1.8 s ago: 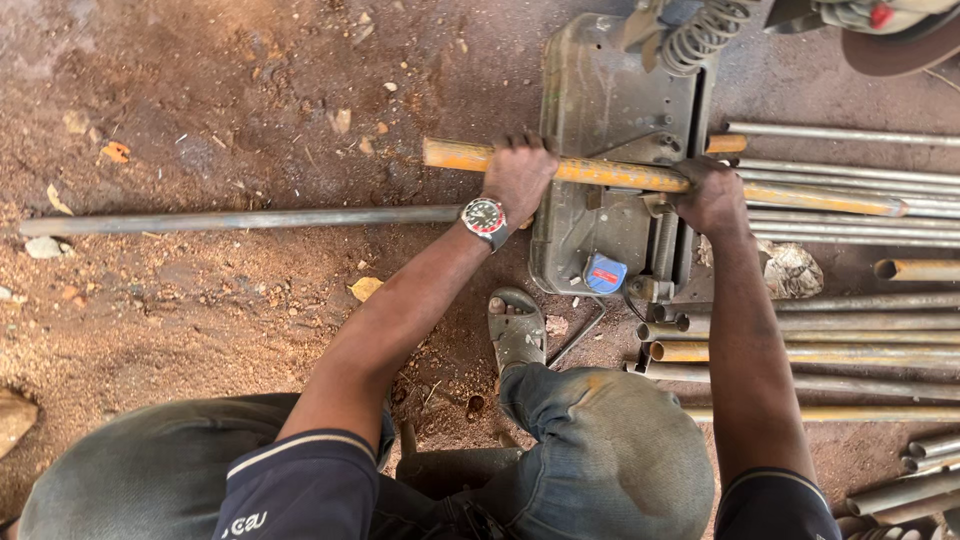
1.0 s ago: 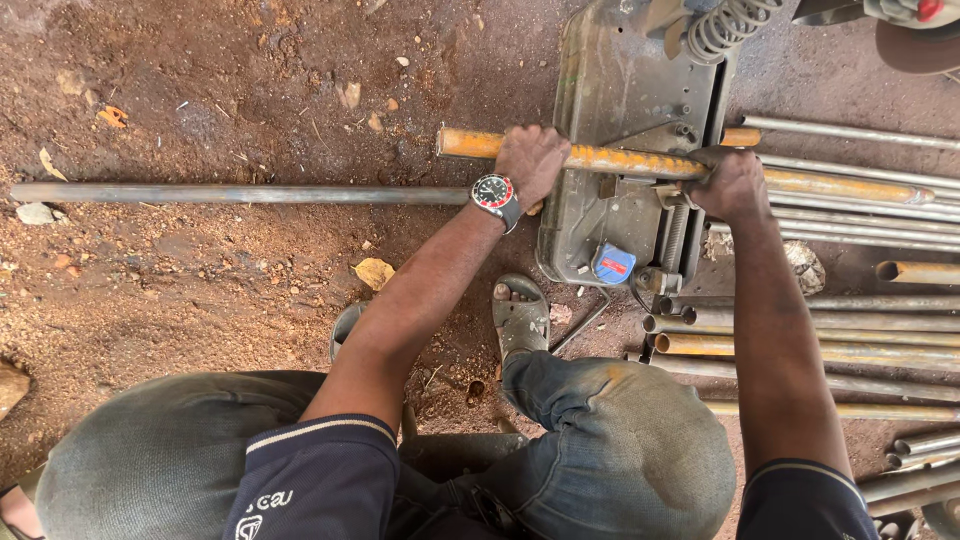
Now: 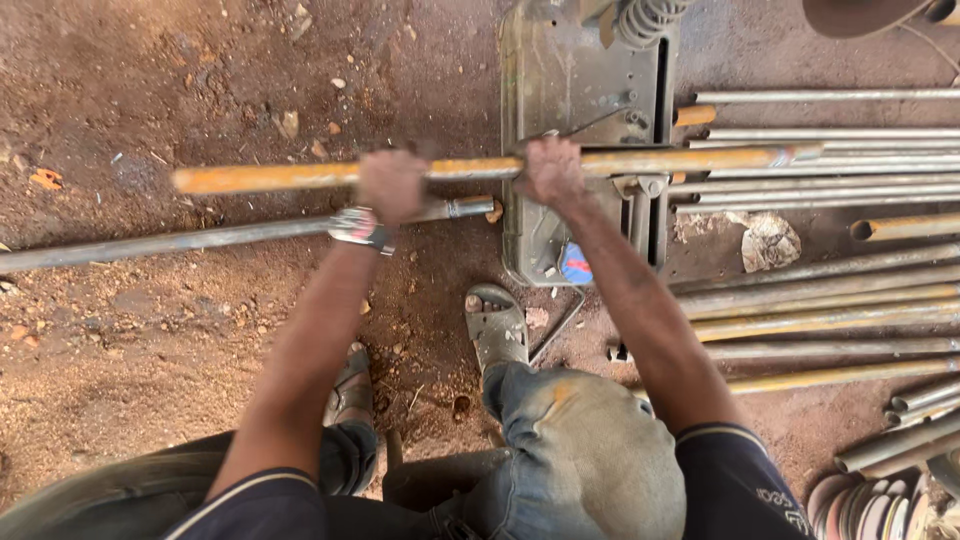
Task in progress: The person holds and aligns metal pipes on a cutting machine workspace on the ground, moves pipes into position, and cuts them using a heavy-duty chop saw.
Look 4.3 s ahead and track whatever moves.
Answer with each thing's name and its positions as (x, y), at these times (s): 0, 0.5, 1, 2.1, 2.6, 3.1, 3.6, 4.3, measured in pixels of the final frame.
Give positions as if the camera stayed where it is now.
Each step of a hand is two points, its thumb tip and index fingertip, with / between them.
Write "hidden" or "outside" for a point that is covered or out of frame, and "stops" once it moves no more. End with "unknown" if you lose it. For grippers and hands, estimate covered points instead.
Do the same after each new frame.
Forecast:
rusty orange metal pipe: (487, 168) (386, 168) (345, 159) (329, 161) (349, 174) (387, 179) (376, 227) (376, 227)
silver metal pipe with rust streak: (513, 171) (413, 174) (377, 163) (358, 161) (367, 152) stops
chop saw head with green handle: (870, 8) (870, 8) hidden (731, 144) (727, 145) (726, 150) (725, 153) (713, 154)
left hand: (413, 197)/(392, 186) (344, 184)/(329, 186) (308, 161)/(301, 168) (320, 156)/(310, 159) (316, 147)/(323, 132) (335, 191)/(327, 135) (359, 161)/(337, 133) (453, 168)/(441, 138)
right hand: (520, 169)/(510, 140) (632, 143)/(663, 69) unknown

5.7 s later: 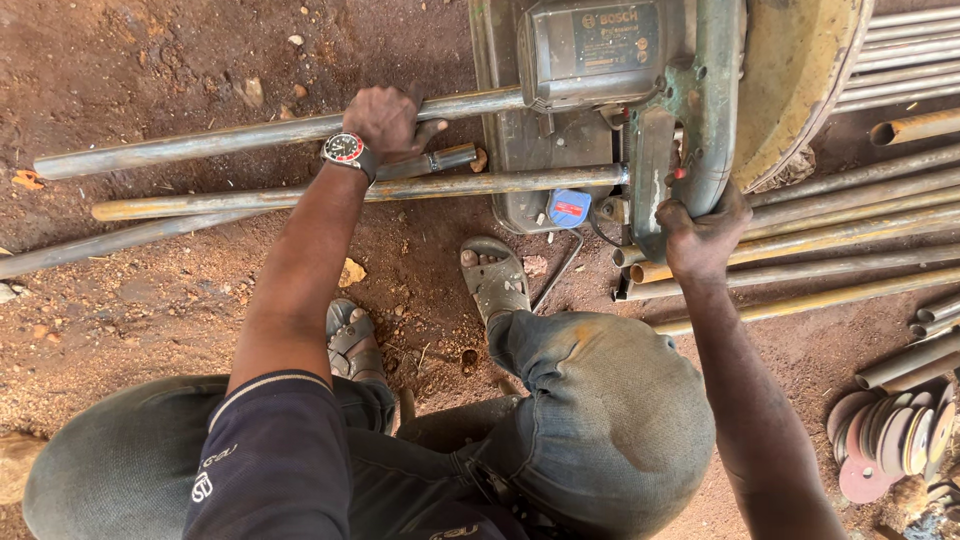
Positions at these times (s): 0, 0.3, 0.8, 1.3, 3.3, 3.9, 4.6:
silver metal pipe with rust streak: (357, 126) (357, 125) (357, 128) (355, 128) (202, 173) (170, 192) (170, 192)
dull grey metal pipe: (818, 202) (818, 202) (818, 202) (818, 202) (818, 202) (887, 203) (663, 97)
left hand: (439, 129)/(399, 117) (439, 124)/(406, 101) (445, 116)/(411, 113) (435, 115)/(405, 125) (402, 200)/(381, 150) (411, 223)/(392, 187) (434, 224)/(397, 218)
right hand: (674, 205)/(681, 182) (672, 207)/(680, 182) (669, 206)/(676, 185) (672, 205)/(679, 185) (872, 107)/outside (791, 187)/(791, 183) (541, 103)/(554, 86)

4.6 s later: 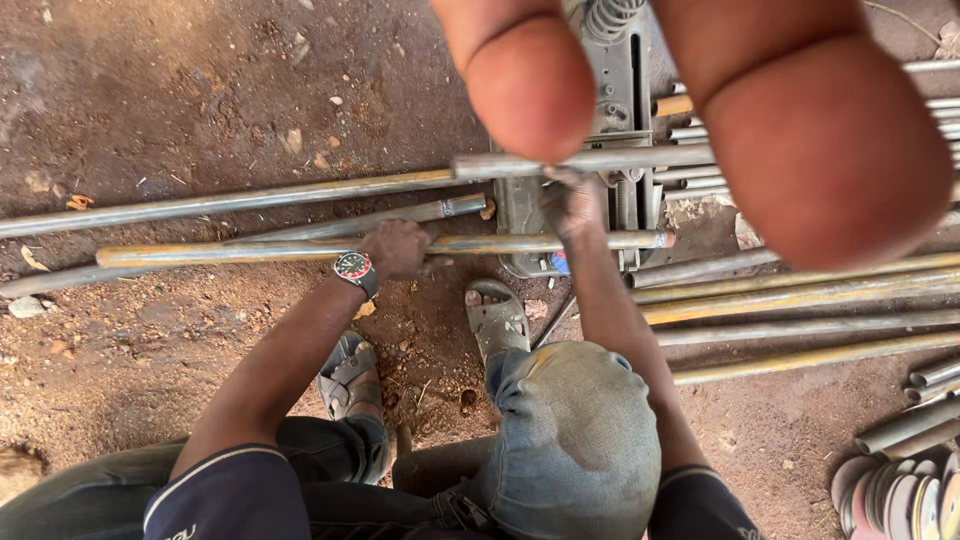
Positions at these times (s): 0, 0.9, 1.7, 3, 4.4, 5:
rusty orange metal pipe: (387, 247) (536, 215) (644, 193) (646, 150) (648, 144) (629, 145)
left hand: (441, 268)/(406, 261) (461, 233)/(458, 217) (537, 181)/(536, 162) (537, 153)/(541, 158) (546, 146)/(535, 147) (528, 133)/(514, 144)
right hand: (545, 160)/(557, 147) (609, 237)/(615, 211) (623, 197)/(601, 170) (619, 158)/(602, 134) (621, 163)/(607, 137) (594, 155)/(579, 134)

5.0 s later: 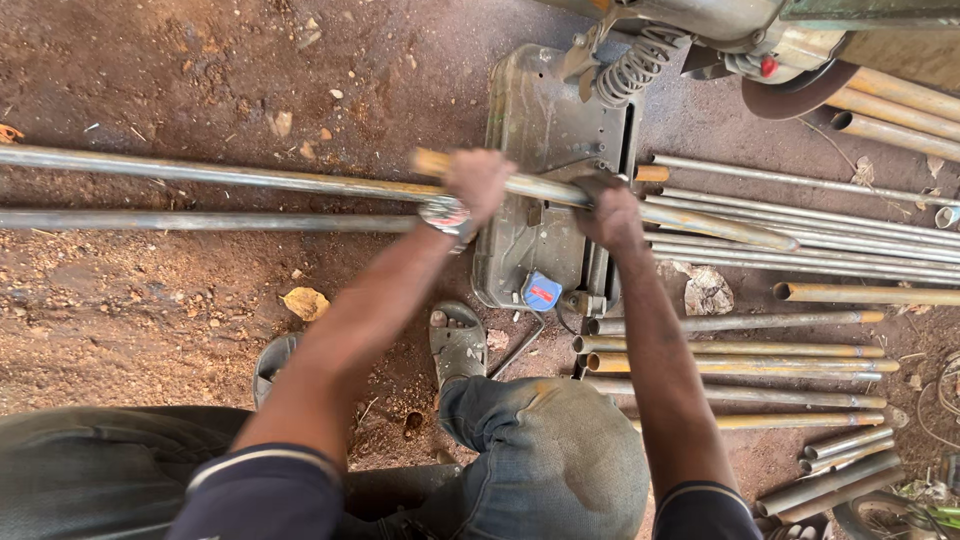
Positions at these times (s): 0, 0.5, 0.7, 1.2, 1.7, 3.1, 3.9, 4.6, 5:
rusty orange metal pipe: (607, 199) (442, 186) (395, 186) (310, 173) (321, 166) (312, 174) (315, 158) stops
dull grey metal pipe: (627, 210) (464, 193) (417, 192) (331, 181) (341, 172) (333, 174) (336, 149) stops
chop saw head with green handle: (802, 30) (802, 30) (802, 30) (802, 30) (833, 74) (719, 158) (693, 177) stops
left hand: (514, 168)/(498, 175) (269, 182)/(262, 174) (363, 204)/(352, 193) (336, 174)/(320, 185) (322, 162)/(312, 167) (328, 175)/(320, 182) (342, 145)/(335, 138) (338, 158)/(334, 147) (341, 158)/(338, 140)
right hand: (573, 202)/(563, 179) (501, 209)/(492, 175) (478, 202)/(462, 171) (621, 159)/(649, 93) (866, 66)/(888, 13) (714, 269)/(722, 241) (667, 293)/(674, 271) (675, 289)/(681, 268) (666, 292)/(676, 272)

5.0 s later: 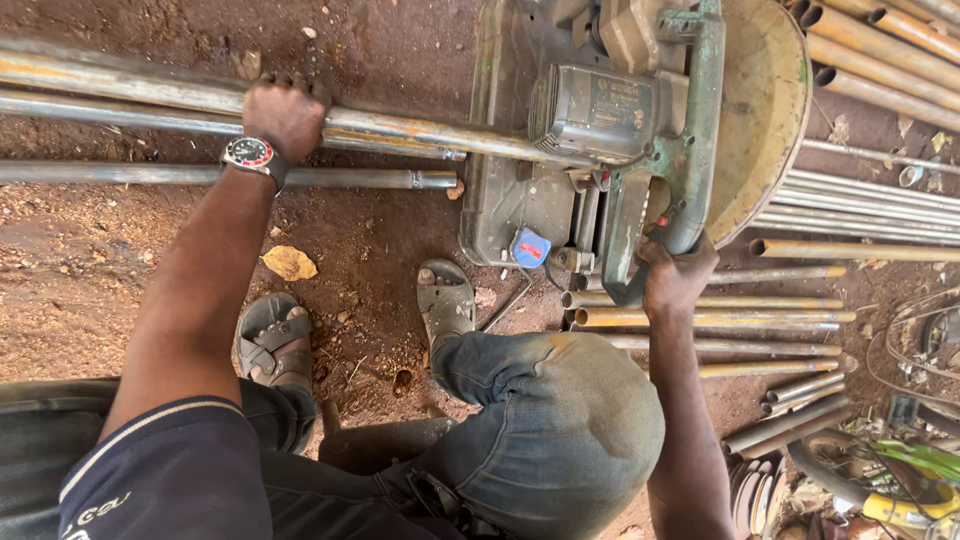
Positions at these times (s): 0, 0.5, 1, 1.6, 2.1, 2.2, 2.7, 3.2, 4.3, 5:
rusty orange metal pipe: (285, 111) (281, 113) (298, 131) (362, 163) stops
chop saw head with green handle: (678, 129) (678, 129) (674, 130) (669, 135) (664, 136) (663, 135) stops
left hand: (315, 108)/(310, 88) (322, 96)/(315, 81) (296, 124)/(334, 84) (350, 122)/(331, 84) (355, 132)/(344, 92) (355, 132)/(341, 96) (358, 132)/(336, 102) (354, 134)/(329, 114) (366, 136)/(331, 109) (356, 129)/(330, 123)
right hand: (650, 247)/(661, 227) (647, 246)/(655, 226) (644, 248)/(650, 235) (637, 250)/(643, 237) (630, 252)/(635, 241) (629, 254)/(636, 240) (623, 257)/(631, 243) stops

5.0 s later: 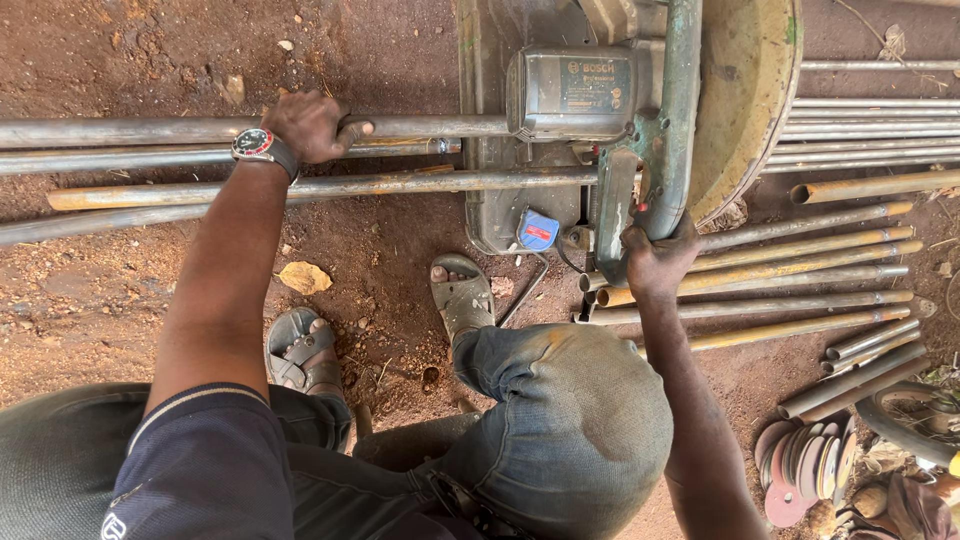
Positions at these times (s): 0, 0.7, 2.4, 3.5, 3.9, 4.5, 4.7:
rusty orange metal pipe: (327, 186) (327, 186) (327, 186) (351, 197) (344, 218) (387, 252) (390, 257)
dull grey metal pipe: (307, 129) (309, 137) (180, 132) stops
grey metal pipe with orange tip: (753, 234) (753, 234) (753, 234) (794, 244) (769, 226) (656, 142) (609, 128)
chop saw head with green handle: (657, 102) (719, 55) outside stops
left hand: (356, 134)/(331, 131) (353, 159)/(326, 126) (366, 172)/(354, 167) (389, 221)/(375, 177) (418, 232)/(387, 209) (432, 259)/(417, 250) (436, 264)/(429, 255)
right hand: (637, 231)/(647, 212) (765, 144)/(759, 160) (820, 222)/(877, 250) (748, 238)/(741, 233) (713, 211)/(708, 207) (572, 94)/(569, 114) (498, 81)/(540, 109)

